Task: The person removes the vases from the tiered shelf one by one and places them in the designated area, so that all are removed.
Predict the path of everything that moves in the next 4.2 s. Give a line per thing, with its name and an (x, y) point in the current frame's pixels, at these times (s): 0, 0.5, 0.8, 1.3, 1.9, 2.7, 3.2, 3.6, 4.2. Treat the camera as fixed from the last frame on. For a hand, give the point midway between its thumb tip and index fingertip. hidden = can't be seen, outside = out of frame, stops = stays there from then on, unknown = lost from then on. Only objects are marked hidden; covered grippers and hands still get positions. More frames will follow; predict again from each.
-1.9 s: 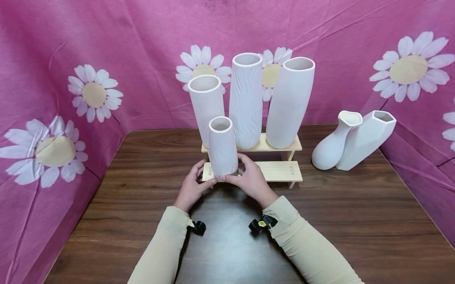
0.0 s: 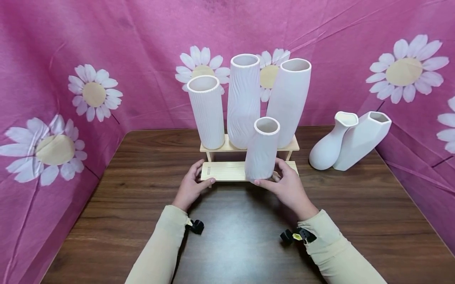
small white textured vase: (262, 150) (274, 151) (283, 151) (298, 147) (312, 144) (322, 141) (324, 140) (325, 140) (329, 140)
right hand: (267, 170) (278, 171) (286, 172) (299, 168) (311, 164) (321, 162) (323, 161) stops

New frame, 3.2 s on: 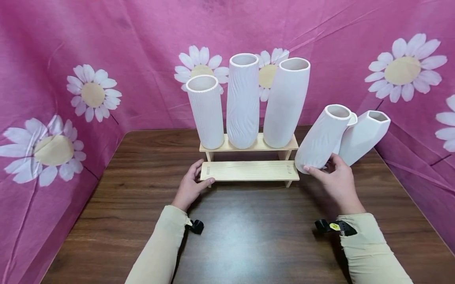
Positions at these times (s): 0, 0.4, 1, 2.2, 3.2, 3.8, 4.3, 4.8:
small white textured vase: (323, 140) (323, 140) (328, 139) (317, 151) (316, 147) (313, 139) (311, 135) (308, 131)
white bulb vase with flared rim: (341, 137) (341, 137) (341, 137) (341, 137) (336, 137) (332, 136) stops
right hand: (322, 160) (323, 160) (325, 160) (319, 170) (319, 166) (316, 159) (315, 157) (314, 153)

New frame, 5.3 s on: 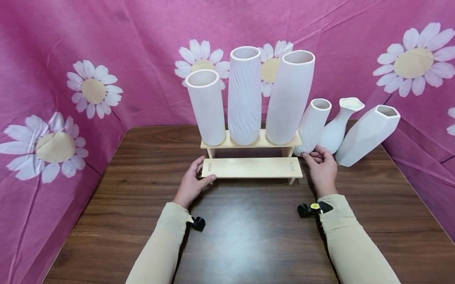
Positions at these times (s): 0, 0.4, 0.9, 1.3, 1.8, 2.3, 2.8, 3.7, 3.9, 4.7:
right hand: (319, 149) (321, 147) (323, 143) (320, 140) (314, 140) (307, 138) (304, 130) (289, 121) (289, 118) (288, 114)

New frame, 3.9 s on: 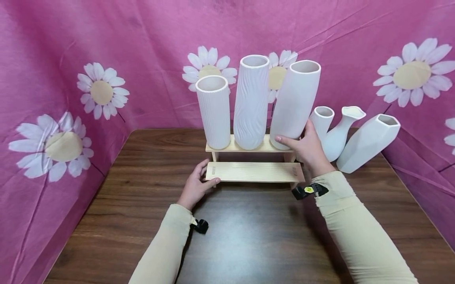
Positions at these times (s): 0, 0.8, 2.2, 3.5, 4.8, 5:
tall smooth white vase: (295, 106) (296, 105) (307, 112) (335, 130) (336, 136) (335, 138)
right hand: (293, 124) (292, 120) (302, 127) (326, 143) (332, 149) (331, 150)

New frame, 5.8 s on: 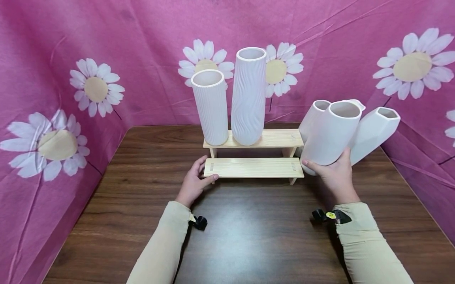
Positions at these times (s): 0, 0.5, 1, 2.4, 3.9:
tall smooth white vase: (331, 136) (328, 142) (329, 144) (355, 151) (379, 154)
right hand: (327, 150) (326, 154) (325, 157) (352, 162) (376, 165)

